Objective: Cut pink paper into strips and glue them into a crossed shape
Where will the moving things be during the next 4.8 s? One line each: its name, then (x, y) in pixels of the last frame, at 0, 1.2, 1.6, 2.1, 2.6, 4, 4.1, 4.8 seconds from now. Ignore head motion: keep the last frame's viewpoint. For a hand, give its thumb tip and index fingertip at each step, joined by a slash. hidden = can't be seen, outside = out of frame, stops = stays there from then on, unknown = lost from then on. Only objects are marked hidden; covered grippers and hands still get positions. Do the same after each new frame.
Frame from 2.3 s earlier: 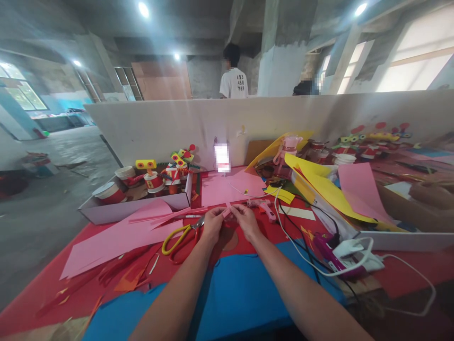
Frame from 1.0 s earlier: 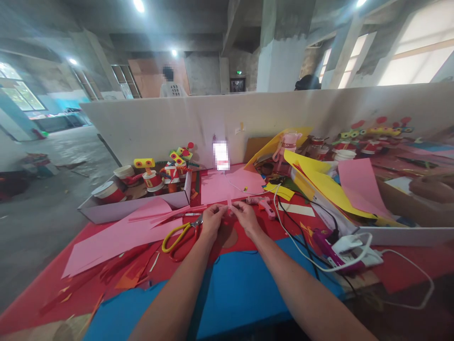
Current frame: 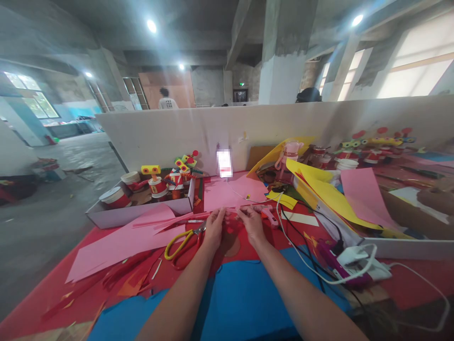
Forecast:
left hand: (226, 208)/(228, 214) (232, 213)/(230, 218) (234, 213)/(233, 216) (233, 214)/(232, 217) (234, 213)/(231, 218) (235, 217)/(233, 218) (234, 216)/(233, 219) (232, 213)/(232, 217)

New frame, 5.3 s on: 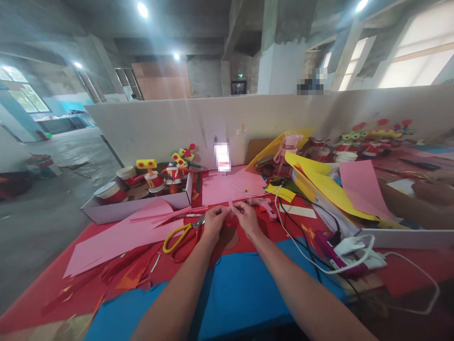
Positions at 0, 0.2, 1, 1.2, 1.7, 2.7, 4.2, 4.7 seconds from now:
left hand: (232, 209)/(230, 211) (231, 208)/(230, 212) (230, 208)/(229, 206) (230, 209)/(229, 208) (228, 210)/(235, 208) (229, 207)/(229, 209) (229, 209)/(235, 209) (223, 203)/(227, 208)

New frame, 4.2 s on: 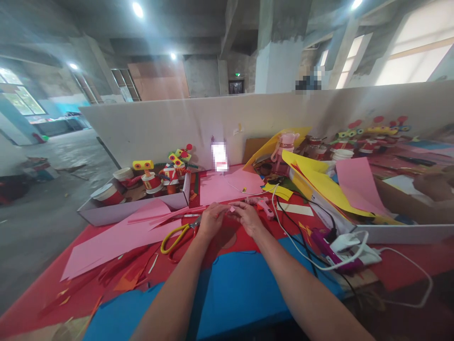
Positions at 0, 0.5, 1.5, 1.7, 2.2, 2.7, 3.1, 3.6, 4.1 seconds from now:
left hand: (226, 209)/(232, 208) (220, 203)/(224, 208) (228, 208)/(225, 214) (228, 210)/(225, 215) (226, 209)/(223, 215) (227, 209)/(226, 209) (227, 209)/(228, 209) (226, 211)/(231, 208) (227, 208)/(225, 213)

